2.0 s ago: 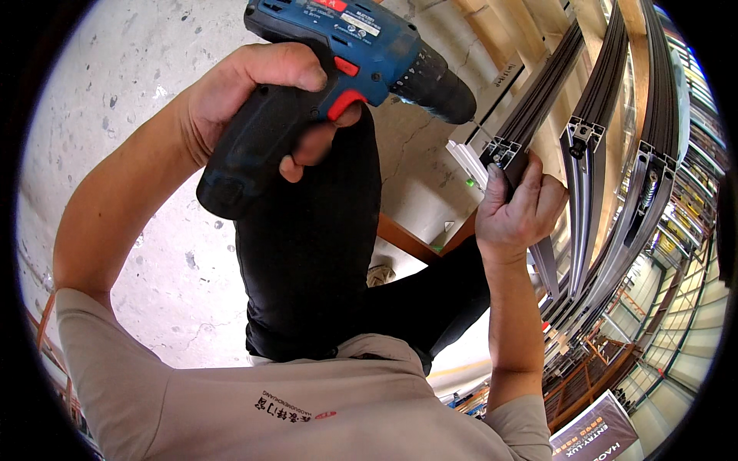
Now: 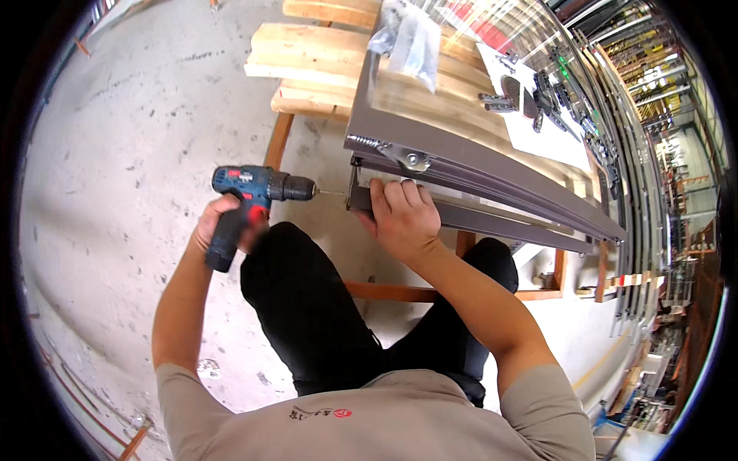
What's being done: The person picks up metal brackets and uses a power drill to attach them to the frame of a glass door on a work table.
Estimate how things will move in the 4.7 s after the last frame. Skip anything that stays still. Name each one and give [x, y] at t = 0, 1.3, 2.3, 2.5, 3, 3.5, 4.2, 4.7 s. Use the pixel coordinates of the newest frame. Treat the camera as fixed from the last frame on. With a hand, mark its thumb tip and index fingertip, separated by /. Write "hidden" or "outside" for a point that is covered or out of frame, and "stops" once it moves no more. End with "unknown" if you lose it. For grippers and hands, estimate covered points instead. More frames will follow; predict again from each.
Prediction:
blue cordless drill: [248, 198] [577, 341] [486, 355] [484, 355] [482, 356] [490, 359] stops
roll of brown sealing strip: [519, 96] [519, 96] [519, 96] [516, 95] [508, 94] [491, 171] [446, 298] [455, 280]
white tape band: hidden [509, 94] hidden hidden [502, 96] [484, 172] [441, 293] [449, 269]
small gray oblong bracket: [497, 99] [493, 96] [554, 142] stops
small gray oblong bracket: [500, 107] [500, 106] [560, 155] [564, 165] stops
left hand: [232, 203]/[254, 208] [472, 96]/[460, 80] [526, 144]/[519, 126] [537, 118]/[525, 106] [514, 101]/[506, 83] [495, 82]/[494, 71] [431, 293]/[437, 284] [443, 289]/[446, 282]
right hand: [364, 212]/[375, 180] [535, 347]/[530, 337] [446, 358]/[465, 362] [447, 358]/[464, 361] [451, 358]/[463, 360] [489, 353]/[494, 356] [452, 293]/[463, 271] [455, 288]/[464, 279]

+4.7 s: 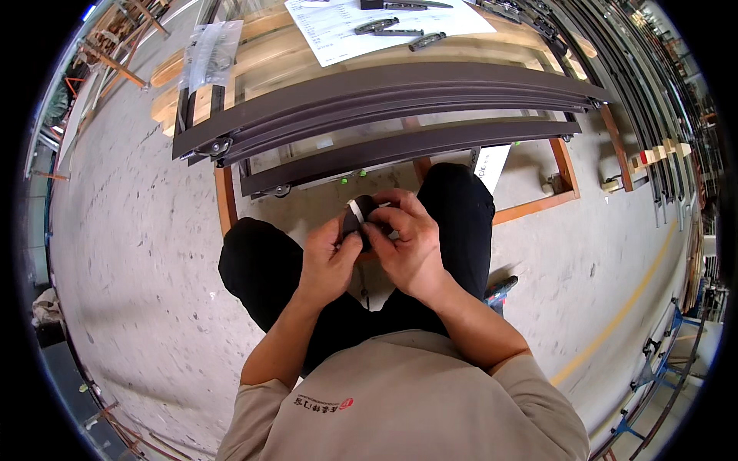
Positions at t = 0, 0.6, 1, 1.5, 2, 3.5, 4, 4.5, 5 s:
roll of brown sealing strip: [361, 220] [365, 231] [363, 234] [363, 239] [367, 237] [331, 233] [354, 241] [320, 235] [309, 228]
white tape band: [356, 211] [357, 228] [359, 228] [362, 228] [371, 225] [327, 230] [343, 240] [407, 188] [287, 226]
left hand: [358, 234]/[365, 225] [360, 251]/[362, 239] [358, 254]/[357, 245] [365, 256]/[363, 252] [363, 253]/[369, 232] [320, 253]/[332, 217] [347, 248]/[352, 219] [313, 239]/[324, 218] [300, 230]/[301, 215]
right hand: [373, 228]/[376, 216] [372, 239]/[376, 229] [371, 243]/[376, 236] [369, 244]/[373, 236] [378, 239]/[376, 229] [351, 245]/[364, 258] [356, 238]/[369, 263] [408, 236]/[417, 238] [192, 89]/[250, 59]

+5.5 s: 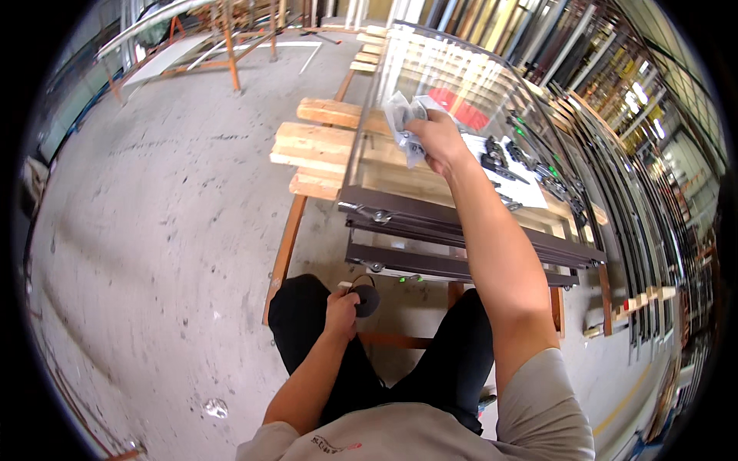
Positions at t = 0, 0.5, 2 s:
clear plastic hardware bags: [409, 124] [407, 299] hidden
left hand: [357, 298]/[360, 293] [336, 311]/[343, 298] [558, 425]/[552, 425]
right hand: [410, 127]/[408, 120] [448, 332]/[411, 277] unknown

